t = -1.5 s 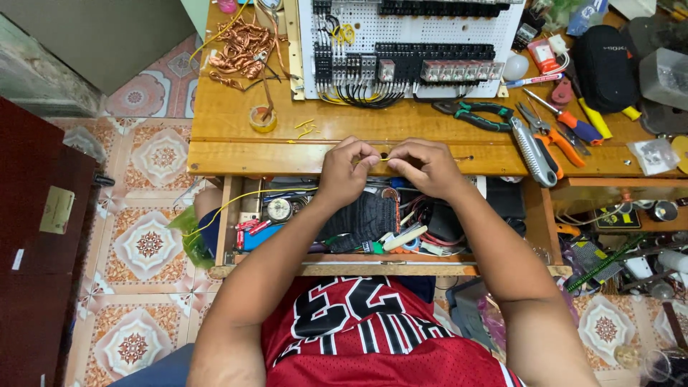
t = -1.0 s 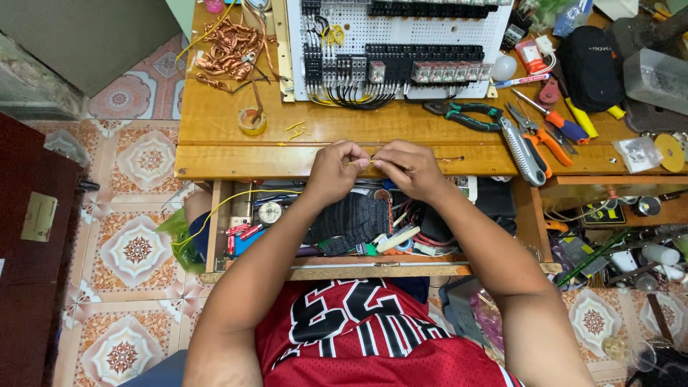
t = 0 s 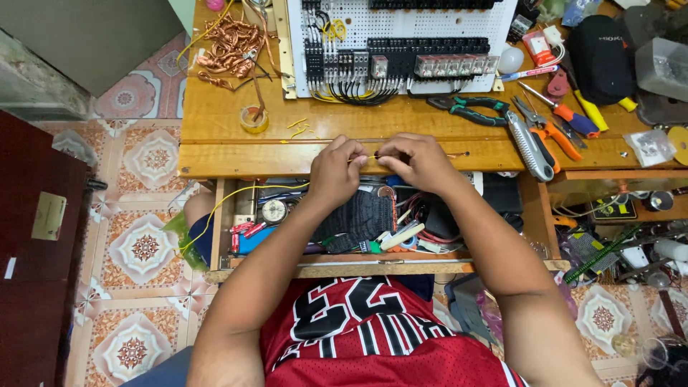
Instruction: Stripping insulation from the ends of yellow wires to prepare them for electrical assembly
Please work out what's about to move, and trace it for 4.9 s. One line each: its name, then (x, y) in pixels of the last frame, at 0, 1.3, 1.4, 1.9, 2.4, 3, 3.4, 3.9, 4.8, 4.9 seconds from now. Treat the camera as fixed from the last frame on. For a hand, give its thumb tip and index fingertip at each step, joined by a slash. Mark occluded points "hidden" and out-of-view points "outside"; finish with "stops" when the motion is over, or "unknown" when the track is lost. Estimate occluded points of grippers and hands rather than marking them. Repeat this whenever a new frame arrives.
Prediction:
long yellow wire: (269, 190) (275, 177) (272, 179) (268, 181) (270, 184) (279, 183) (272, 188) (279, 203) (274, 204) (274, 206)
left hand: (364, 160)/(364, 160) (351, 131)/(354, 133) (359, 142)/(358, 142) (340, 134)/(330, 134) (374, 153)/(374, 149) (378, 149)/(373, 153) (369, 155)/(372, 151) (379, 167)/(378, 156) (382, 167)/(380, 169) (383, 164)/(381, 164)

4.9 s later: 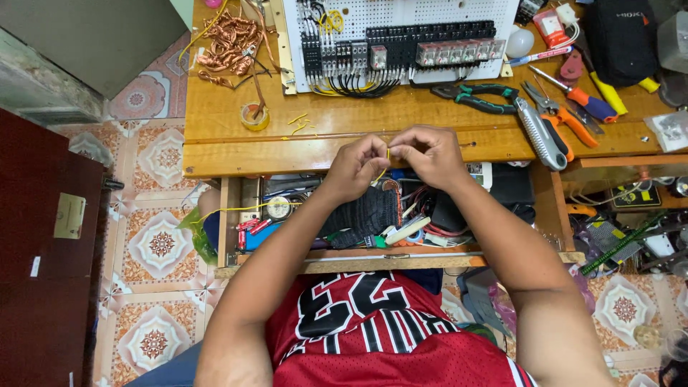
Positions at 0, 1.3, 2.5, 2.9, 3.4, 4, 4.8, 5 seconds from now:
long yellow wire: (279, 203) (275, 205) (278, 214) (275, 205) (279, 209) (265, 200) (277, 189) (274, 185)
left hand: (388, 158)/(386, 159) (389, 158)/(385, 150) (386, 146)/(378, 132) (389, 146)/(388, 125) (390, 142)/(392, 131) (330, 123)/(327, 119) (383, 149)/(378, 127) (373, 144)/(379, 126)

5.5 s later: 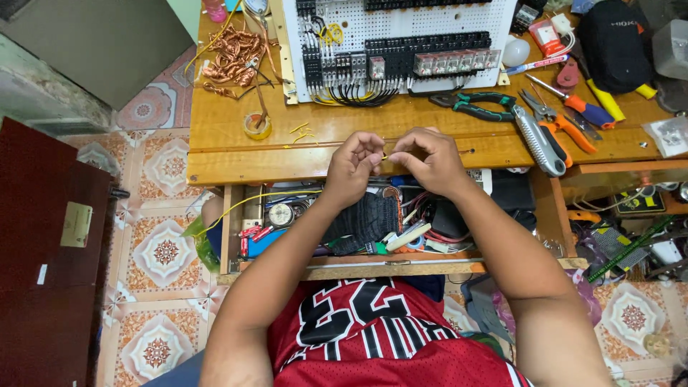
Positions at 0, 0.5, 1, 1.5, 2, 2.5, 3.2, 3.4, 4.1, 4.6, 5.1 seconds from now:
left hand: (379, 153)/(382, 141) (387, 156)/(389, 155) (388, 164)/(388, 158) (389, 161)/(391, 158) (388, 155)/(387, 155) (388, 159)/(388, 163) (380, 163)/(377, 148) (377, 161)/(376, 154) (369, 156)/(368, 152) stops
right hand: (392, 156)/(395, 154) (393, 156)/(396, 152) (392, 156)/(395, 155) (393, 156)/(395, 155) (394, 154)/(396, 153) (393, 158)/(394, 157) (389, 157)/(386, 154) (386, 160)/(383, 158) (381, 163)/(378, 155) (381, 158)/(378, 156) (376, 157)/(373, 156)

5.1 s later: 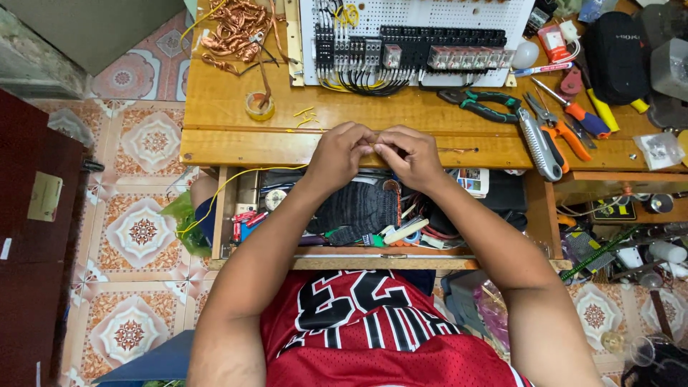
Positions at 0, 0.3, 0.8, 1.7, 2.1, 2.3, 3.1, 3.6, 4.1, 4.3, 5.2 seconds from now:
left hand: (373, 149)/(372, 146) (372, 149)/(370, 146) (371, 149)/(370, 144) (368, 147)/(365, 145) (364, 153)/(361, 152) (363, 154)/(360, 153) (376, 135)/(376, 132) (371, 134)/(371, 131) (367, 132)/(367, 129) (365, 130)/(365, 129) (366, 141)/(367, 138)

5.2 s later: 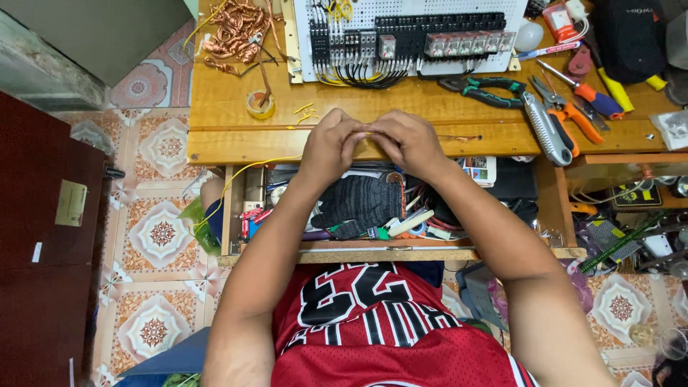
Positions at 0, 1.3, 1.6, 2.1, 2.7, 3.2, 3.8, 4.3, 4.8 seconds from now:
long yellow wire: (269, 160) (263, 166) (266, 166) (265, 167) (259, 168) (267, 168) (276, 177) (272, 170) (279, 180)
short yellow insulation piece: hidden hidden hidden hidden (304, 120) (297, 117) (288, 115) stops
left hand: (362, 136)/(364, 133) (357, 143)/(356, 143) (354, 145)/(355, 142) (357, 146)/(355, 138) (364, 147)/(361, 150) (366, 144)/(370, 143) (375, 127)/(377, 125) (376, 141)/(377, 134) (372, 129)/(374, 126)
right hand: (372, 134)/(370, 128) (366, 137)/(370, 140) (363, 138)/(367, 140) (355, 135)/(355, 134) (316, 114)/(294, 92) (385, 150)/(383, 147) (382, 142)/(385, 142) (379, 143)/(379, 141) (377, 134)/(377, 132)

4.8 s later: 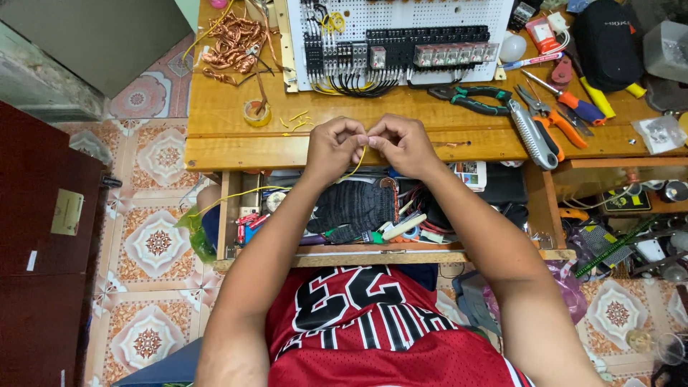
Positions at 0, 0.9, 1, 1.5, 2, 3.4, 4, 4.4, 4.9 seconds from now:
long yellow wire: (273, 187) (264, 187) (263, 187) (264, 187) (266, 179) (264, 215) (257, 208) (257, 205) (259, 201)
left hand: (363, 137)/(365, 134) (347, 155)/(348, 152) (346, 157)/(347, 154) (351, 158)/(353, 152) (358, 149)/(354, 148) (359, 153)/(360, 156) (350, 163)/(351, 159) (351, 170)/(353, 168) (352, 165)/(351, 162)
right hand: (368, 142)/(368, 140) (359, 153)/(357, 153) (359, 151)/(357, 153) (364, 152)/(361, 150) (367, 155)/(367, 151) (363, 156)/(360, 155) (362, 162)/(361, 161) (361, 168)/(364, 166) (356, 156)/(360, 162)

